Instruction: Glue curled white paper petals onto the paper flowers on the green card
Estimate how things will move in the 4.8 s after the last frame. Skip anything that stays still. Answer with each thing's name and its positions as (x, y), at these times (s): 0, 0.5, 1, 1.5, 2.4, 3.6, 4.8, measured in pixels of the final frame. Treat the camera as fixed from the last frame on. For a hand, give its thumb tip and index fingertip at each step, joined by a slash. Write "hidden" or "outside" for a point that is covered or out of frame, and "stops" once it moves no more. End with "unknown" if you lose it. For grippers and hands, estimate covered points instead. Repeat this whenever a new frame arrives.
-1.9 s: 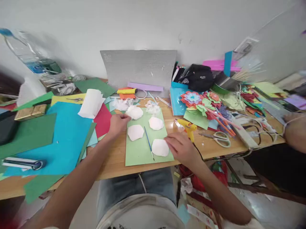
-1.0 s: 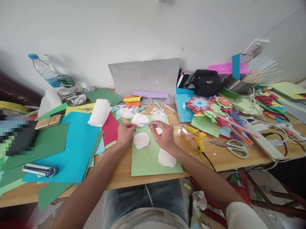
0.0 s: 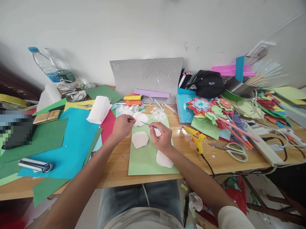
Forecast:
thin blue paintbrush: (151, 126) (153, 126) (150, 127) (149, 128) (148, 129) (148, 129) (158, 129)
left hand: (134, 121)/(135, 123) (134, 121)/(135, 124) (133, 123)/(135, 124) (132, 124)/(135, 126) (132, 124)/(134, 126) (127, 121)/(129, 119) unknown
right hand: (153, 128)/(149, 127) (155, 128)/(151, 127) (152, 129)/(149, 129) (150, 130)/(146, 130) (150, 131)/(146, 130) (149, 131)/(145, 130) (158, 133)/(155, 132)

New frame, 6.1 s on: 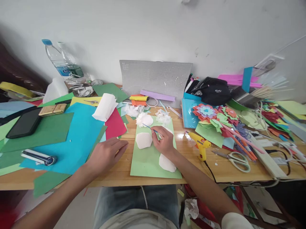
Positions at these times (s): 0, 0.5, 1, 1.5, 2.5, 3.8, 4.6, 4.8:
thin blue paintbrush: (153, 130) (153, 130) (154, 129) (152, 129) (154, 152) stops
left hand: (125, 146)/(126, 146) (137, 127)/(135, 130) (136, 127)/(135, 128) (137, 127)/(137, 128) (135, 123)/(134, 125) (160, 115)/(160, 117) (163, 115)/(165, 115) (165, 115)/(167, 116)
right hand: (154, 132)/(150, 130) (154, 132)/(150, 130) (155, 132)/(152, 130) (153, 132)/(149, 130) (156, 159)/(152, 156) (207, 152)/(209, 148) (183, 146)/(181, 143) (176, 135)/(175, 131)

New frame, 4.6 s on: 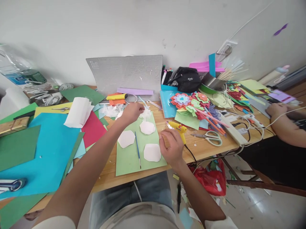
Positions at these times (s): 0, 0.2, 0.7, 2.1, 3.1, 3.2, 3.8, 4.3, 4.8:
yellow hot glue gun: (179, 128) (179, 128) (179, 128) (179, 128) (179, 128) (179, 128) (181, 129) (145, 110) (137, 113)
small curled white paper petal: hidden (146, 110) (145, 109) (131, 121) (115, 116) (114, 113) (124, 109) (125, 110) (124, 113)
left hand: (142, 111)/(144, 111) (143, 110)/(145, 111) (145, 107)/(145, 107) (133, 120)/(130, 118) (115, 116)/(114, 117) (114, 114)/(113, 115) (124, 110)/(123, 112) (124, 110)/(124, 112) (121, 113)/(121, 114)
right hand: (161, 137)/(159, 134) (154, 128)/(153, 125) (147, 109)/(147, 109) (132, 121)/(134, 122) (165, 130)/(164, 128) (188, 136)/(188, 134) (176, 132)/(179, 131) (143, 115)/(150, 121) (135, 117)/(140, 123)

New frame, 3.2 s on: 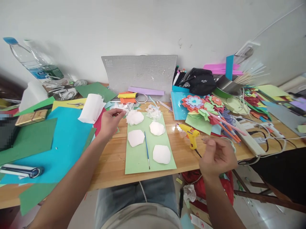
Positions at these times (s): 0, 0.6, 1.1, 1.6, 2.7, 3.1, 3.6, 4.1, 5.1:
yellow hot glue gun: (191, 134) (193, 132) (158, 110) (148, 112) (146, 111) (147, 112) (148, 112) stops
small curled white paper petal: (126, 111) (136, 108) (136, 109) (134, 112) stops
left hand: (126, 112)/(125, 113) (136, 109)/(134, 110) (135, 108)/(134, 110) (132, 111)/(132, 113) stops
right hand: (204, 141)/(203, 139) (187, 135)/(190, 134) (156, 115)/(162, 121) (146, 116)/(150, 123) (145, 116)/(148, 121) (145, 116)/(148, 122) (146, 116)/(149, 122) (145, 116)/(149, 122) (148, 117)/(151, 122)

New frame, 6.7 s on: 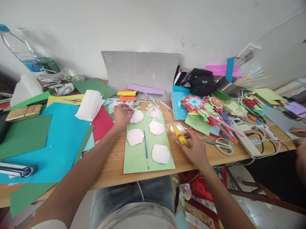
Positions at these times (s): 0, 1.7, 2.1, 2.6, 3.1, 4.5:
thin blue paintbrush: (146, 149) (146, 149) (146, 149) (146, 149) (146, 149) (152, 118)
yellow hot glue gun: (181, 136) hidden hidden hidden hidden (188, 135)

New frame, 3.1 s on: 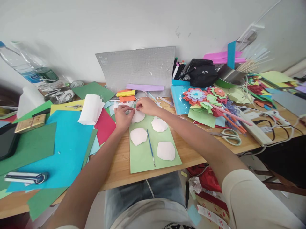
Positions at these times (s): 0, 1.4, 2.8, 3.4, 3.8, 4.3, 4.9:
thin blue paintbrush: (151, 147) (154, 116) (146, 110) (146, 111) (147, 110) (148, 125) (150, 143)
left hand: (134, 110)/(134, 110) (133, 110)/(133, 110) (128, 108)/(129, 105) (131, 109)/(131, 106) (133, 111)/(132, 106) (125, 106)/(128, 104) (125, 108)/(125, 110)
right hand: (137, 108)/(136, 109) (156, 120)/(153, 122) (147, 112)/(145, 112) (147, 111)/(145, 112) (150, 111)/(148, 113) (154, 123)/(149, 122) (186, 153)/(182, 150)

